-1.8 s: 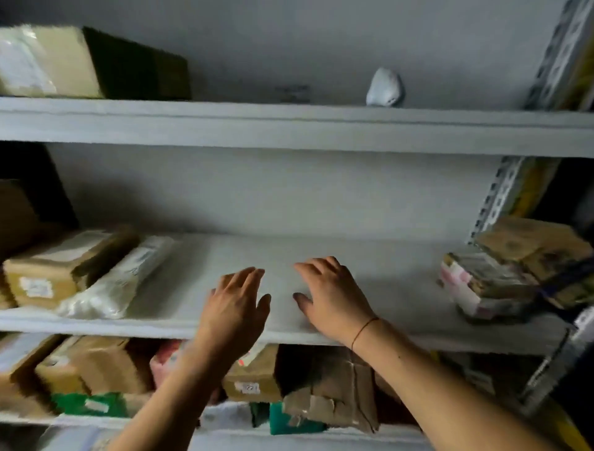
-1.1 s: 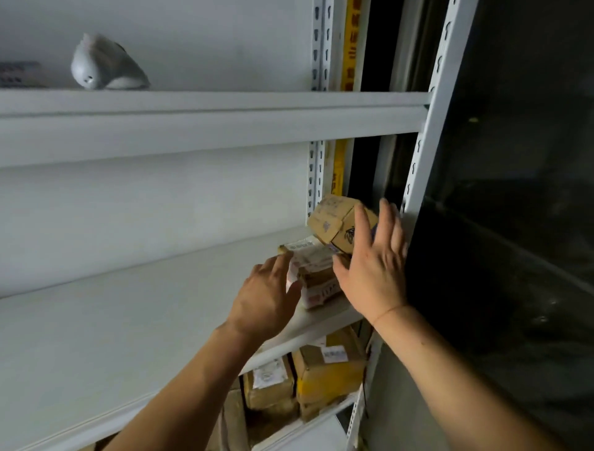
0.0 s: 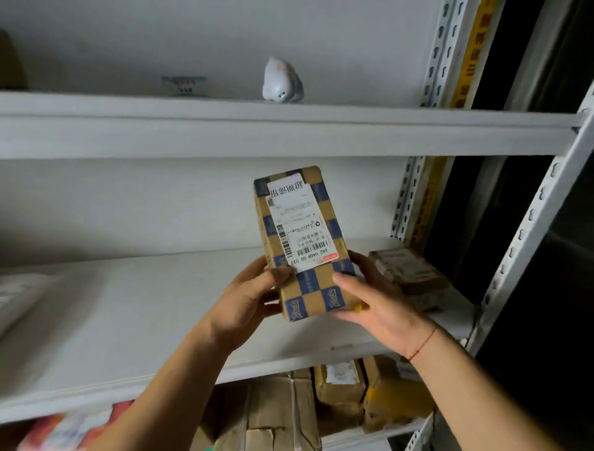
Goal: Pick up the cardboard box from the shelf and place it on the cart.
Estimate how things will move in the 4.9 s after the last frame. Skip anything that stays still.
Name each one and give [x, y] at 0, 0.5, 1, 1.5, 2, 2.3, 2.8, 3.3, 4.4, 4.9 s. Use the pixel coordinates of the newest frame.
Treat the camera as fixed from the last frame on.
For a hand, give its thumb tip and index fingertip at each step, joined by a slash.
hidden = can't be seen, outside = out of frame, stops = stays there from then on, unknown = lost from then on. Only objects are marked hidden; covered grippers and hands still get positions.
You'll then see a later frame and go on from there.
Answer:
blue checkered cardboard box: [304, 242] [267, 267] [252, 245] [148, 257] outside hidden hidden hidden hidden hidden
left hand: [287, 271]/[293, 260] [195, 277]/[210, 252] [203, 280]/[194, 265] [118, 306]/[120, 280] outside unknown
right hand: [334, 276]/[334, 253] [312, 247]/[304, 222] [280, 260]/[271, 242] [196, 262]/[189, 242] outside unknown

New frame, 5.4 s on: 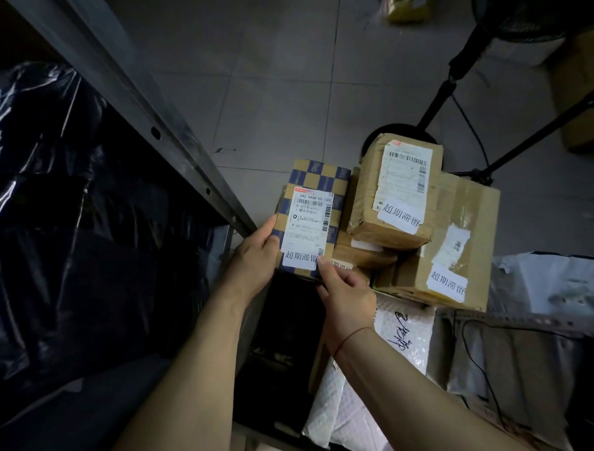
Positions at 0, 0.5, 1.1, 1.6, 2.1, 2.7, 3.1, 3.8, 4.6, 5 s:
blue checkered cardboard box: [311, 219] [307, 217] [307, 217] [313, 268] stops
left hand: [274, 236]/[290, 214] [272, 234]/[283, 210] [275, 248]/[277, 227] [388, 398]/[385, 357] unknown
right hand: [317, 259]/[318, 268] [315, 254]/[315, 264] [317, 266]/[323, 259] [461, 428]/[459, 377] unknown

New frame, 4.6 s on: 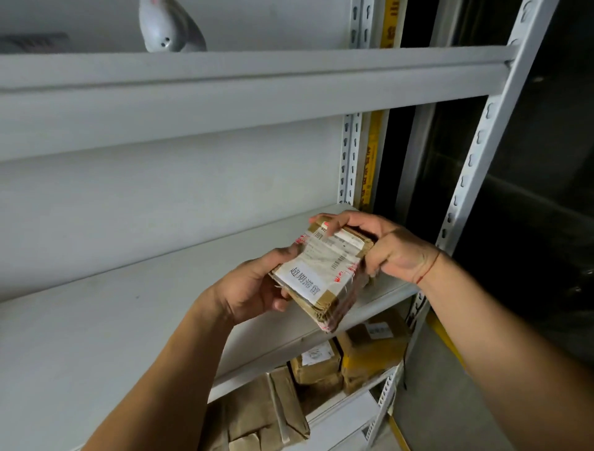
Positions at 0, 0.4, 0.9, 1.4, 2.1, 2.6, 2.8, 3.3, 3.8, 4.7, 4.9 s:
small cardboard box with red-and-white tape: [323, 272] [271, 238] [189, 274] outside hidden hidden hidden hidden hidden hidden hidden
left hand: [299, 247]/[309, 267] [236, 240]/[249, 228] [141, 295]/[149, 266] outside unknown
right hand: [367, 270]/[328, 235] [290, 250]/[286, 230] [220, 267]/[207, 251] outside unknown

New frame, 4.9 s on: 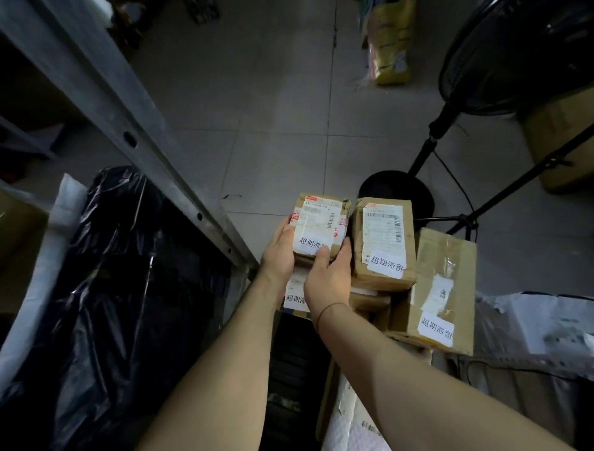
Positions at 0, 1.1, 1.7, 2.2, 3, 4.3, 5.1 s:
left hand: [294, 226]/[303, 216] [388, 412]/[373, 375] unknown
right hand: [328, 245]/[348, 232] [462, 400]/[442, 369] unknown

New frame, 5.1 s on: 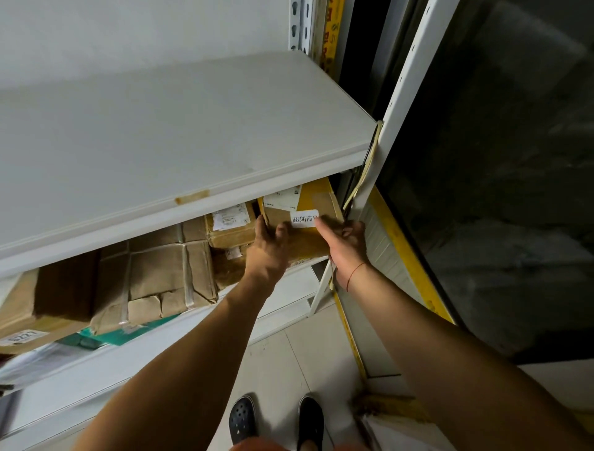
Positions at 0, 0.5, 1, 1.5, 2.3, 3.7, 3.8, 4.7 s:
cardboard box with yellow tape: [301, 218] [307, 240] [302, 266] [309, 352] outside outside outside outside
left hand: [284, 220]/[272, 215] [285, 251]/[257, 236] [274, 301]/[262, 257] [252, 373]/[266, 325] outside outside outside outside
right hand: [315, 216]/[337, 220] [329, 259]/[334, 247] [329, 292]/[333, 270] [324, 416]/[358, 380] outside outside outside outside

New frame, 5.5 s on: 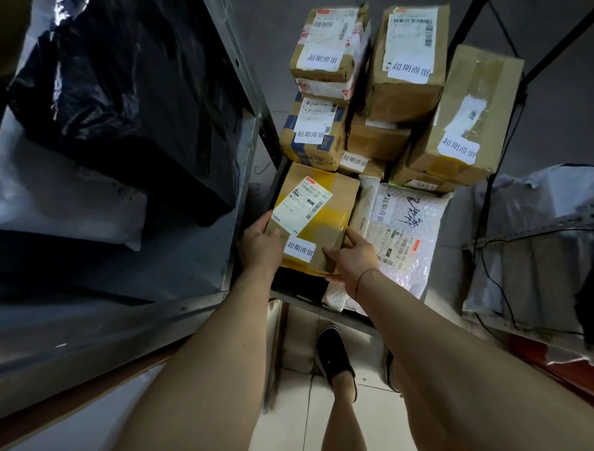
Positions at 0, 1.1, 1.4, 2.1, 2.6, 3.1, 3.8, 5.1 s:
cardboard box with yellow tape: [311, 218] [345, 228] [344, 230] [345, 230] [340, 236] [340, 236] hidden hidden
left hand: [275, 228]/[282, 210] [317, 236]/[321, 233] [320, 245]/[319, 232] [327, 265]/[325, 246] [352, 300]/[347, 272] outside/[219, 444] unknown
right hand: [324, 249]/[336, 228] [381, 258]/[375, 230] [383, 261]/[374, 239] [376, 276]/[376, 246] [436, 287]/[414, 262] [355, 416]/[303, 369] unknown

